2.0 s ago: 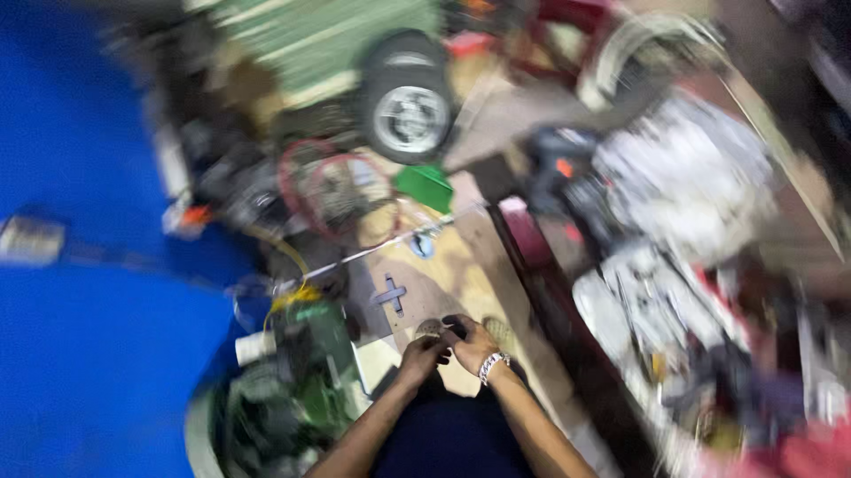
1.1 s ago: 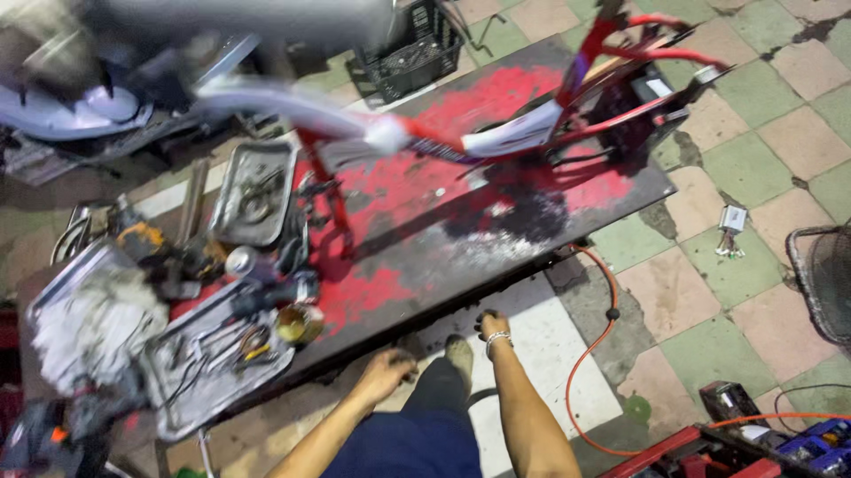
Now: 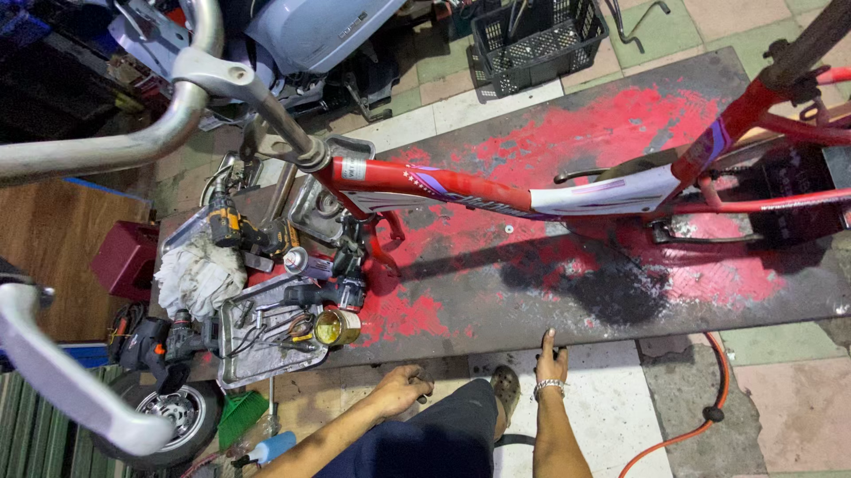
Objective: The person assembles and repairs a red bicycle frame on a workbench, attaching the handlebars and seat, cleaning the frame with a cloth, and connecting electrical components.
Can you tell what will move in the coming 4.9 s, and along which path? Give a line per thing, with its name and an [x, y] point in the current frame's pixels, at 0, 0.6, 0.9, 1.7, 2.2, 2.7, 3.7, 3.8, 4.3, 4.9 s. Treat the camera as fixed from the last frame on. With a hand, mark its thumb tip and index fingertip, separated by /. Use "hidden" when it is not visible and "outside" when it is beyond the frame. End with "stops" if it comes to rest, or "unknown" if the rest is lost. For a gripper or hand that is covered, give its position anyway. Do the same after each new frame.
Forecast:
left hand: [430, 385]/[422, 370] [414, 380]/[413, 379] [420, 392]/[414, 388] [412, 392]/[407, 382] [297, 411]/[301, 407] outside outside outside outside outside
right hand: [552, 324]/[554, 340] [534, 319]/[549, 341] [495, 338]/[524, 343] [469, 333]/[484, 345] [308, 374]/[322, 371] outside outside outside outside outside

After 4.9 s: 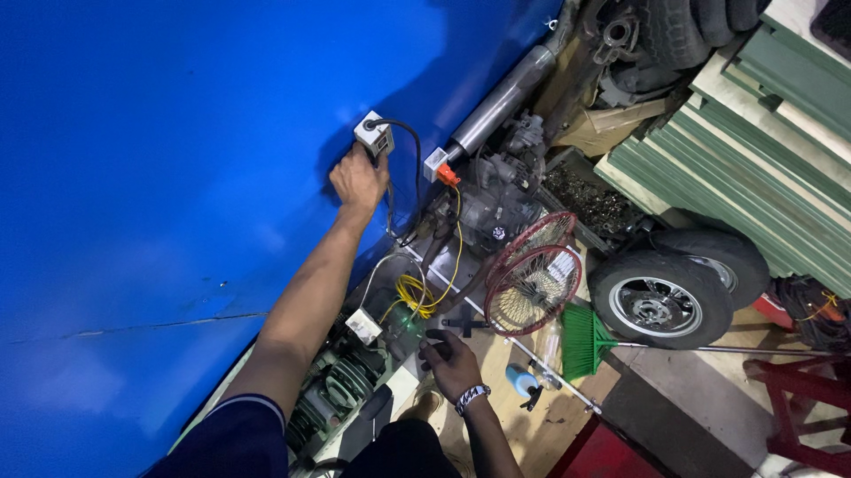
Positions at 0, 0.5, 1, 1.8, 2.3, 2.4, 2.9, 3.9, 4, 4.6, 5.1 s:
right hand: [424, 346]/[426, 335] [427, 346]/[430, 337] [436, 355]/[439, 345] outside outside outside outside outside outside outside outside

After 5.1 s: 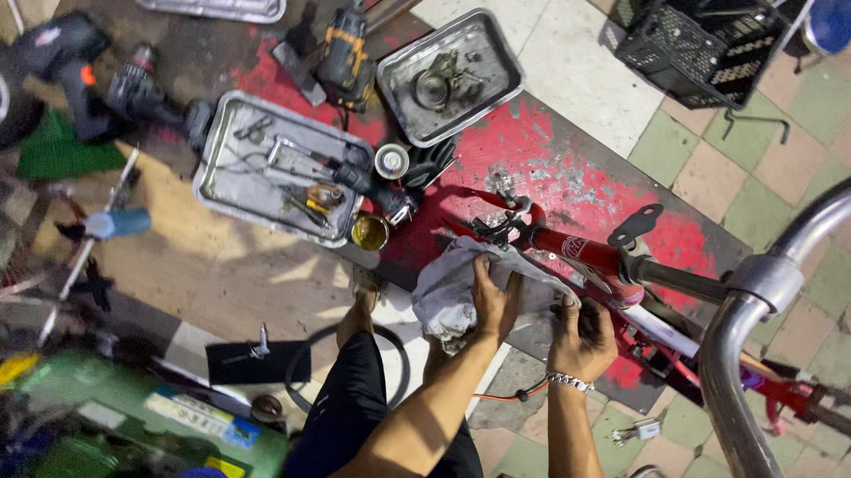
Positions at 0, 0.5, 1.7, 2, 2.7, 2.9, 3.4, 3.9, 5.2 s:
stained white cloth: [472, 289] [461, 306] [470, 318] [477, 323] [458, 316] [461, 313] [459, 318] [455, 324] [446, 313]
red bicycle frame with handlebars and saddle: [645, 316] [645, 316] [619, 308] [620, 306] [622, 301] [627, 302] [628, 303] [624, 307] [613, 300]
left hand: [517, 274]/[488, 255] [513, 249]/[476, 242] [472, 249]/[484, 248] [468, 264]/[479, 264] [503, 255]/[473, 265] [495, 255]/[475, 256] [478, 266]/[474, 269] [495, 276]/[488, 274] [503, 264]/[508, 251]
right hand: [571, 300]/[577, 302] [548, 291]/[554, 288] [576, 276]/[601, 244] [580, 274]/[585, 259] [586, 275]/[587, 264] [586, 275]/[587, 266] [589, 274]/[592, 269] [587, 278]/[589, 272] [577, 276]/[581, 261]

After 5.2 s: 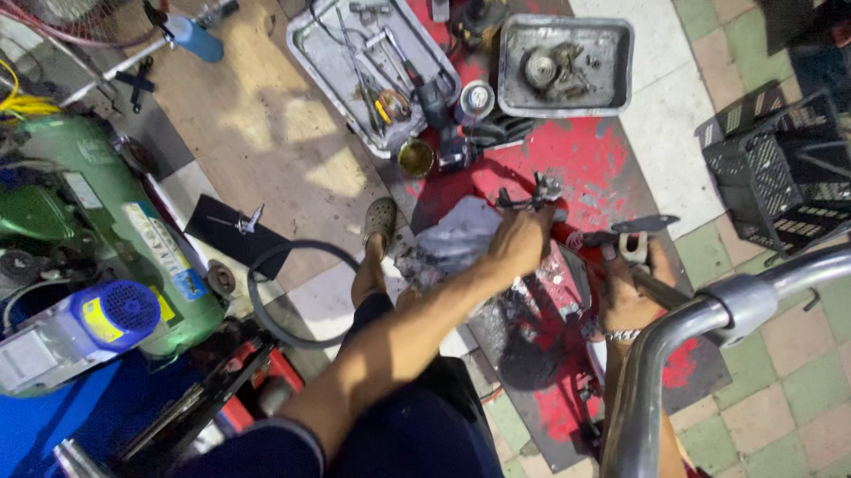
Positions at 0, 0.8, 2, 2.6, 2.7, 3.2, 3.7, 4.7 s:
stained white cloth: [455, 246] [469, 262] [499, 246] [485, 243] [486, 245] [485, 246] [495, 240] [489, 222]
red bicycle frame with handlebars and saddle: [596, 339] [605, 327] [677, 359] [682, 360] [687, 361] [677, 358] [675, 345] [664, 357]
left hand: [533, 229]/[543, 222] [532, 219]/[540, 215] [542, 233]/[542, 226] [561, 237]/[557, 223] [559, 237]/[553, 218] [544, 220]/[538, 222] [561, 234]/[561, 233] [496, 169]/[501, 167]
right hand: [610, 254]/[620, 245] [603, 257]/[611, 253] [599, 265]/[612, 252] [600, 266]/[619, 251] [602, 266]/[619, 250] [601, 274]/[614, 258] [601, 281]/[615, 262] [598, 273]/[607, 261]

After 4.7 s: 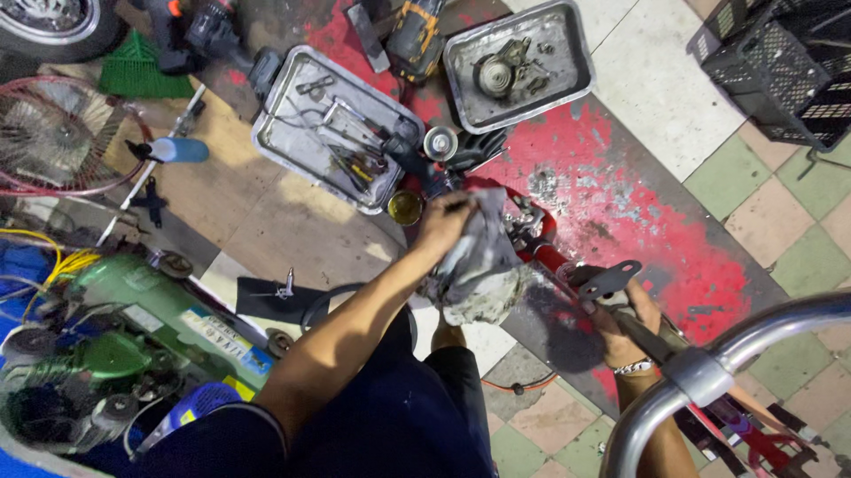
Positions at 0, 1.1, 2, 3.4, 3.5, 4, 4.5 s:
stained white cloth: [481, 259] [453, 301] [447, 281] [442, 293] [461, 295] [496, 234] [503, 173]
red bicycle frame with handlebars and saddle: [672, 372] [614, 356] [621, 344] [611, 351] [619, 346] [680, 362] [709, 340]
left hand: [469, 209]/[474, 203] [527, 246]/[522, 255] [508, 236]/[517, 244] [469, 256]/[471, 256] [453, 247]/[458, 247] [545, 206]/[565, 179] [573, 216]/[575, 205]
right hand: [587, 302]/[594, 284] [595, 293]/[601, 276] [601, 276]/[609, 260] [583, 283]/[593, 272] [586, 286]/[596, 275] [596, 287]/[624, 278] [605, 280]/[640, 272]

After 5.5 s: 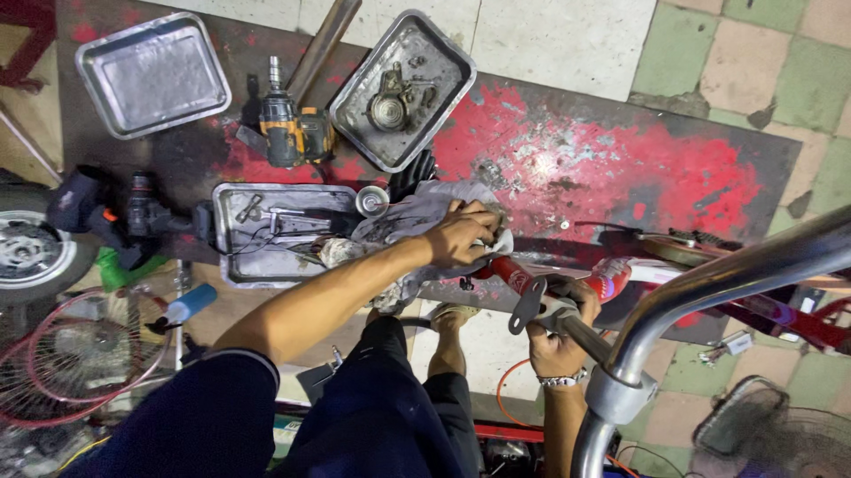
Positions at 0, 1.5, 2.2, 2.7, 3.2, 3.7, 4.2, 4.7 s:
stained white cloth: [425, 232] [396, 225] [373, 325] [408, 342] [408, 342] [408, 342] [408, 342] hidden
red bicycle frame with handlebars and saddle: [652, 275] [643, 320] [646, 326] [625, 335] [638, 332] [721, 419] [535, 240] [640, 294]
left hand: [478, 259]/[488, 252] [379, 251]/[389, 234] [363, 463]/[310, 437] outside outside outside outside outside
right hand: [527, 316]/[547, 295] [509, 342]/[566, 332] [419, 394]/[411, 377] [546, 320]/[581, 283] [540, 311]/[577, 275] [612, 328]/[631, 311] [768, 302]/[748, 292] [741, 276]/[723, 265]

